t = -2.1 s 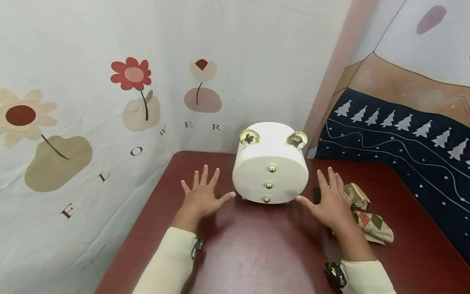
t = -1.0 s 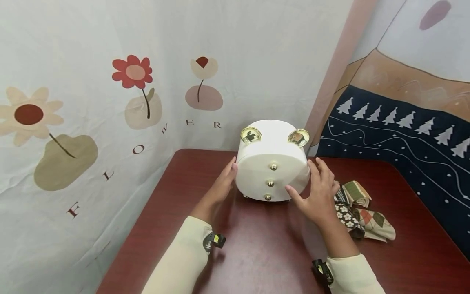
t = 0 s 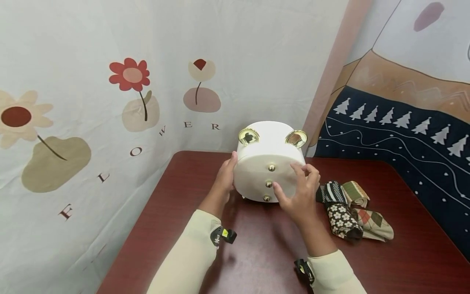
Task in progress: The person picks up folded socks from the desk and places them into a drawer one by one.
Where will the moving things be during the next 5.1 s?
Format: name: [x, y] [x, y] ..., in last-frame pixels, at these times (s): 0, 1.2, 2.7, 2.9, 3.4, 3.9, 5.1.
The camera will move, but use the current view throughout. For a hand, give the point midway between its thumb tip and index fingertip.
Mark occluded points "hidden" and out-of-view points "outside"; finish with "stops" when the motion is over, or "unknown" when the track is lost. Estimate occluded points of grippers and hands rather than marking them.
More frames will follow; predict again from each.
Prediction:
white drawer with gold knob: [271, 166] [272, 165] [273, 174] [272, 177] [272, 181] [272, 184] [272, 186]
right hand: [276, 174] [265, 169] [266, 183] [267, 186] [267, 191] [267, 195] [283, 194]

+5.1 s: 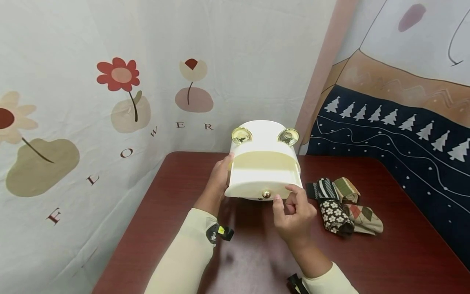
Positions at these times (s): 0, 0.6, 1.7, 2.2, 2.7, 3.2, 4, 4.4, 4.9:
dark floral folded socks: [336, 217] [336, 217] [336, 217] [336, 217] [336, 217] [332, 216] [328, 215] stops
right hand: [276, 192] [315, 188] [325, 187] [319, 197] [317, 203] [319, 210] [317, 212] [316, 208] [316, 207]

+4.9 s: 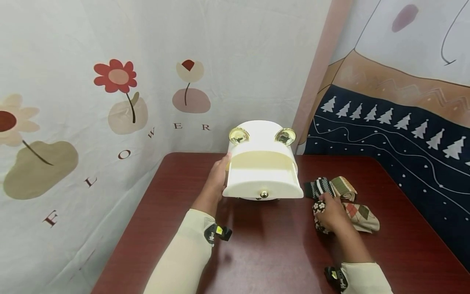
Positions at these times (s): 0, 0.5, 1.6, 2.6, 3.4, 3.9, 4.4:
dark floral folded socks: [322, 215] [321, 213] [322, 199] [316, 174] [308, 165] [296, 165] [280, 164]
right hand: [313, 206] [312, 205] [310, 193] [303, 166] [295, 159] [282, 158] [265, 159]

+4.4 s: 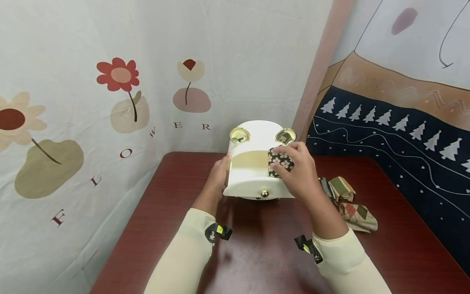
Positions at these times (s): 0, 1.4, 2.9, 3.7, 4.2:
dark floral folded socks: [281, 163] [248, 165] stops
right hand: [266, 158] [234, 167] [273, 151] [298, 156] [304, 162]

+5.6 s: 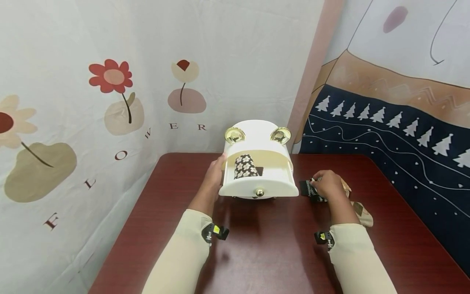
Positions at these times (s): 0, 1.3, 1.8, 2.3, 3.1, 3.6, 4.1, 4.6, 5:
black and white striped folded socks: [313, 189] [309, 190] [308, 190] [308, 189] [313, 182] [315, 172] [316, 164] [313, 154] [303, 150]
right hand: [308, 182] [304, 188] [301, 188] [300, 188] [303, 180] [306, 169] [307, 161] [302, 152] [293, 148]

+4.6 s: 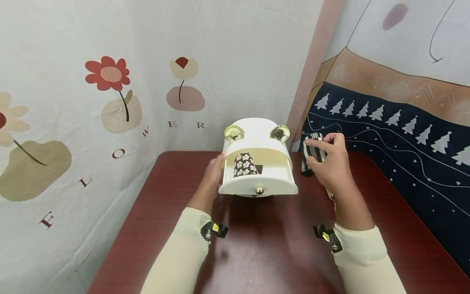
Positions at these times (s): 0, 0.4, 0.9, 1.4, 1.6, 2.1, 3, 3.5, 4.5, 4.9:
black and white striped folded socks: [313, 153] [303, 148] [283, 148] [272, 148] [269, 149] [268, 154] [270, 159] [270, 164] stops
right hand: [302, 150] [293, 146] [272, 147] [261, 149] [258, 150] [262, 151] [266, 160] [264, 162] [269, 157] [273, 161]

